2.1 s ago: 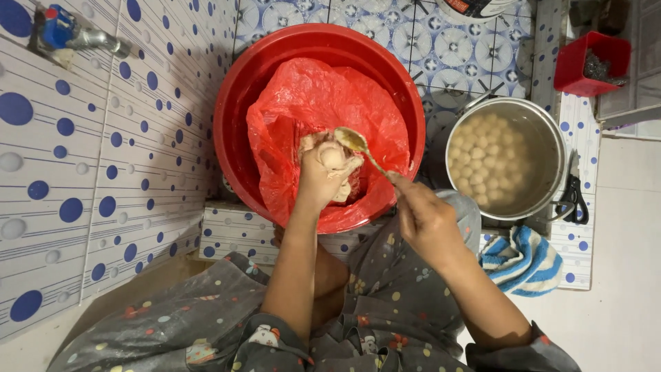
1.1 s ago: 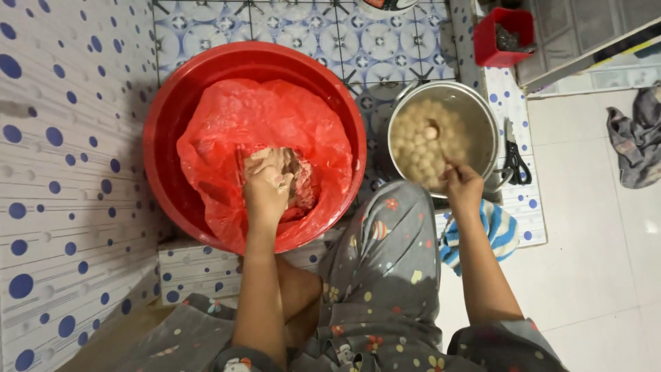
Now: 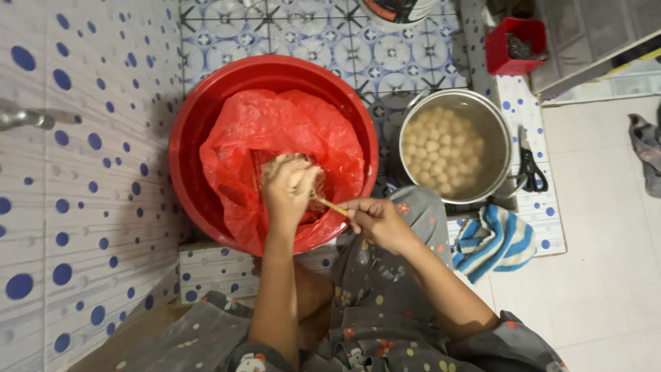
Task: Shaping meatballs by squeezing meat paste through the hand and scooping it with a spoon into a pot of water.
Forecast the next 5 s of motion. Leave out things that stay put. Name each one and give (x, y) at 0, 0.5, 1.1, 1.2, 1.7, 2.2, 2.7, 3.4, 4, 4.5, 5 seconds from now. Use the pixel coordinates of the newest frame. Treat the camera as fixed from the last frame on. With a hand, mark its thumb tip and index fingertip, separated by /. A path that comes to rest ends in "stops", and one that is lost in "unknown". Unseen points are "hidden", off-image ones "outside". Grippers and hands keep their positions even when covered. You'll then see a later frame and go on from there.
gold spoon: (329, 205) (339, 170) (369, 148) (374, 146) (376, 146) (374, 147) (372, 148) (312, 172) (349, 186) (467, 166) (346, 195)
handful of meat paste: (294, 178) (278, 184) (288, 176) (285, 182) (288, 180) (281, 182) (281, 186) (292, 188) (287, 173) (288, 181) (291, 184)
pale meatball: hidden hidden hidden hidden hidden hidden (278, 176) (285, 176) (333, 173) hidden hidden
left hand: (320, 170)/(309, 166) (291, 166)/(276, 168) (308, 166)/(290, 162) (299, 164)/(284, 168) (306, 173)/(297, 158) (300, 174)/(297, 168) (316, 175)/(295, 183) (316, 177)/(304, 173) (304, 178)/(302, 172) (304, 175)/(296, 181) (313, 174)/(291, 168)
right hand: (352, 211)/(341, 208) (362, 189)/(355, 180) (380, 173)/(377, 164) (385, 171)/(380, 163) (385, 171)/(382, 162) (384, 171)/(381, 163) (384, 174)/(380, 164) (352, 201)/(333, 188) (379, 206)/(369, 198) (472, 189)/(473, 184) (372, 215)/(363, 210)

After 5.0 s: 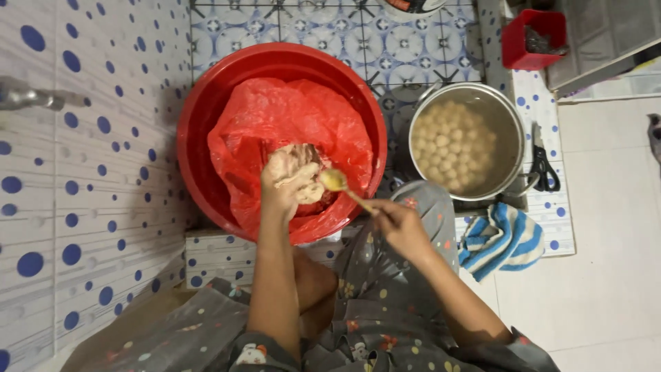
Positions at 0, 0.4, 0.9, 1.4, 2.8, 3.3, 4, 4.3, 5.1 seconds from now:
gold spoon: (350, 193) (342, 195) (361, 172) (358, 173) (350, 173) (351, 171) (357, 172) (348, 162) (331, 190)
handful of meat paste: (295, 180) (310, 177) (284, 174) (293, 172) (287, 172) (290, 170) (289, 174) (294, 171) (295, 176)
left hand: (318, 171)/(297, 164) (343, 173)/(330, 162) (303, 165)/(283, 155) (307, 155)/(300, 156) (310, 162)/(302, 152) (311, 161)/(306, 164) (309, 165)/(303, 165) (324, 173)/(309, 157) (312, 184)/(312, 170)
right hand: (376, 214)/(367, 209) (362, 203)/(352, 198) (385, 195)/(377, 185) (380, 195)/(374, 185) (370, 193)/(363, 184) (371, 192)/(365, 183) (377, 195)/(371, 186) (376, 193)/(365, 178) (361, 203)/(352, 201)

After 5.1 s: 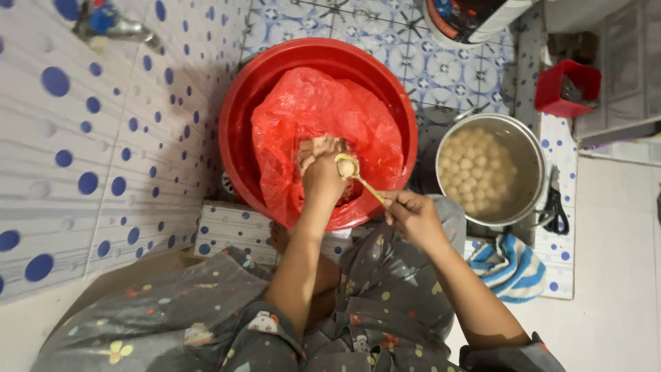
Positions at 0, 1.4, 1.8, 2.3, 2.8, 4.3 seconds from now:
gold spoon: (362, 182) (508, 182) (496, 177) (549, 152) (502, 177) (365, 186)
left hand: (340, 176)/(342, 162) (343, 168)/(333, 169) (343, 167)/(334, 167) (344, 168)/(333, 169) (347, 165)/(336, 163) (348, 130)/(349, 154)
right hand: (389, 200)/(380, 197) (511, 204)/(509, 200) (501, 194)/(500, 191) (540, 184)/(544, 175) (505, 204)/(506, 193) (397, 210)/(384, 201)

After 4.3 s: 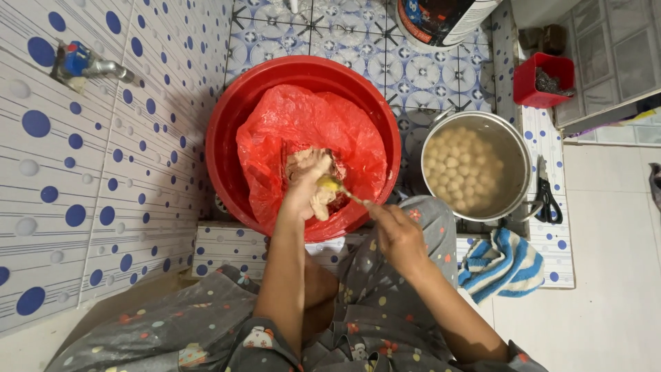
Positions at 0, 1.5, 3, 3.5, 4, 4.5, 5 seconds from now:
gold spoon: (346, 193) (374, 171) (391, 160) (389, 160) (389, 160) (391, 161) (389, 155)
left hand: (326, 141)/(330, 164) (325, 160)/(320, 162) (331, 163)/(324, 163) (330, 173)/(323, 170) (331, 172)/(317, 172) (331, 172)/(319, 163) (330, 166)/(322, 160)
right hand: (380, 214)/(366, 207) (389, 193)/(384, 186) (400, 186)/(397, 179) stops

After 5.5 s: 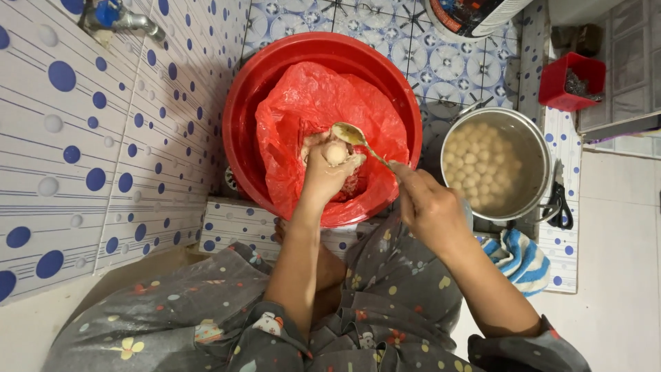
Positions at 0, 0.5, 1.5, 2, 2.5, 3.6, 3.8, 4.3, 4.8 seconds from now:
gold spoon: (369, 149) (374, 147) (407, 168) (510, 151) (386, 173) (355, 186) (342, 187) (360, 174) (401, 160)
pale meatball: (335, 153) (340, 152) (392, 150) hidden hidden hidden hidden hidden hidden
left hand: (359, 155)/(347, 158) (369, 159)/(354, 151) (345, 162)/(342, 161) (345, 166)/(338, 168) (346, 140)/(332, 145) (309, 135)/(322, 134) (305, 130)/(324, 131) (319, 150)/(330, 155) (347, 138)/(339, 141)
right hand: (407, 177)/(391, 165) (410, 177)/(396, 165) (428, 189)/(423, 196) (512, 172)/(511, 164) (404, 198)/(397, 191) (381, 213)/(369, 196) (377, 220)/(365, 205) (386, 196)/(373, 179) (416, 187)/(410, 173)

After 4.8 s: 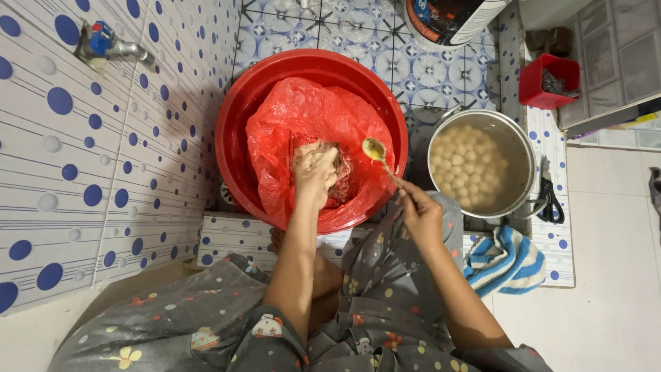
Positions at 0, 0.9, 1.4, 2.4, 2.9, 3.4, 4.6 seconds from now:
gold spoon: (385, 166) (392, 165) (391, 165) (391, 167) (382, 165) (353, 173) (501, 145)
left hand: (332, 148)/(325, 152) (355, 164)/(343, 157) (348, 155)/(339, 155) (349, 159)/(333, 164) (358, 166)/(345, 155) (348, 167)/(344, 162) (334, 179)/(326, 181)
right hand: (401, 192)/(394, 178) (408, 192)/(403, 181) (408, 193)/(403, 182) (407, 193)/(403, 181) (403, 194)/(397, 181) (378, 200)/(364, 184) (505, 164)/(503, 158)

